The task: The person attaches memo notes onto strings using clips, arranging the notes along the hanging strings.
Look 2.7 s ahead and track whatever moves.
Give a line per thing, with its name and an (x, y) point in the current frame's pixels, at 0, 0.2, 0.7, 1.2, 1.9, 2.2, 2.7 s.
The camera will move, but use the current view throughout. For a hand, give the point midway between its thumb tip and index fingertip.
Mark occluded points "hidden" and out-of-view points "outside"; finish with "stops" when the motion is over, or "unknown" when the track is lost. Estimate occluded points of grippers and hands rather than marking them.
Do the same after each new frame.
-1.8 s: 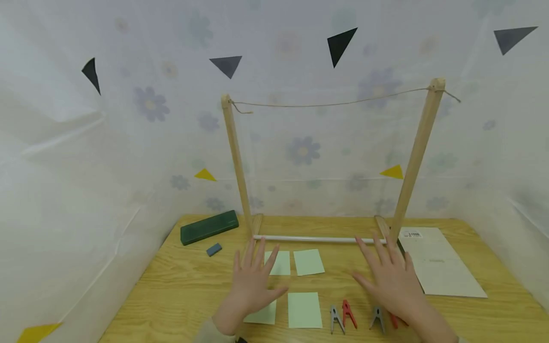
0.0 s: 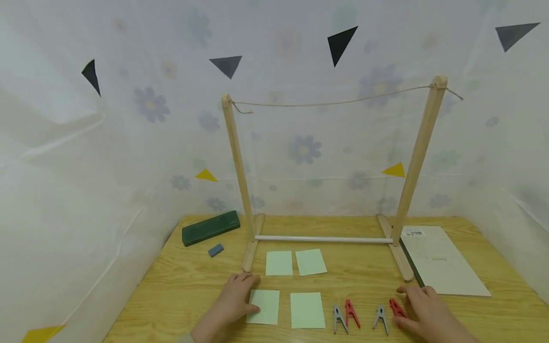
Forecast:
light green memo note: (263, 307) (263, 307) (263, 308) (261, 306) (259, 307) (260, 300) (265, 279)
red clothespin: (397, 310) (397, 310) (398, 311) (398, 310) (397, 299) (395, 289) (389, 262)
left hand: (263, 296) (263, 298) (264, 300) (261, 302) (259, 294) (259, 288) (259, 270)
right hand: (396, 307) (396, 308) (395, 310) (399, 311) (402, 306) (400, 295) (394, 269)

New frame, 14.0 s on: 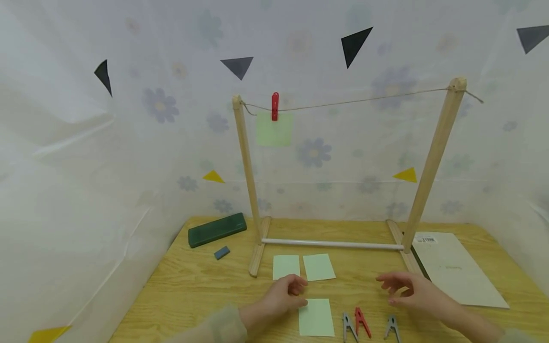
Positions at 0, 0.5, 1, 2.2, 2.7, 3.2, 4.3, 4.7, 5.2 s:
light green memo note: (316, 317) (316, 317) (316, 317) (313, 316) (311, 316) (310, 312) (321, 268) (328, 252) (329, 229)
gray clothespin: (392, 328) (392, 328) (392, 328) (398, 327) (394, 322) (389, 306) (381, 249) (375, 230) (371, 205)
left hand: (310, 294) (312, 303) (312, 308) (312, 310) (311, 304) (308, 296) (312, 257) (317, 243) (317, 224)
right hand: (383, 289) (389, 307) (391, 320) (394, 331) (391, 322) (390, 306) (381, 243) (380, 225) (376, 199)

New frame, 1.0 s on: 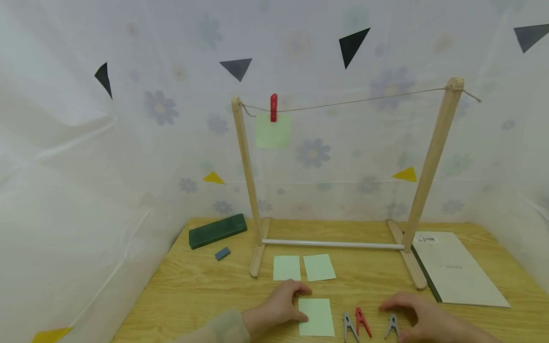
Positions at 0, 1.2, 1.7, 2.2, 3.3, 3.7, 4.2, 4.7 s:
light green memo note: (316, 317) (313, 316) (312, 316) (311, 313) (321, 268) (328, 252) (328, 230) hidden
gray clothespin: (393, 326) (399, 327) (395, 322) (389, 306) (381, 249) (375, 230) (370, 205) hidden
left hand: (312, 308) (312, 310) (311, 304) (309, 297) (312, 257) (317, 243) (317, 224) unknown
right hand: (391, 320) (395, 330) (391, 321) (390, 306) (381, 243) (379, 224) (376, 199) unknown

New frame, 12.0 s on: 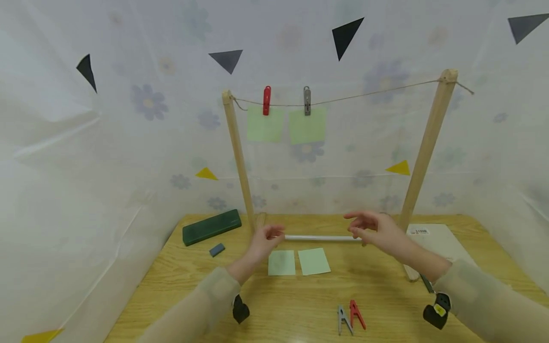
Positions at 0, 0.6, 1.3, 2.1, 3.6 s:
left hand: (287, 233) (287, 249) (288, 257) (287, 261) (286, 261)
right hand: (349, 223) (349, 261) (353, 294) (356, 316) (361, 323)

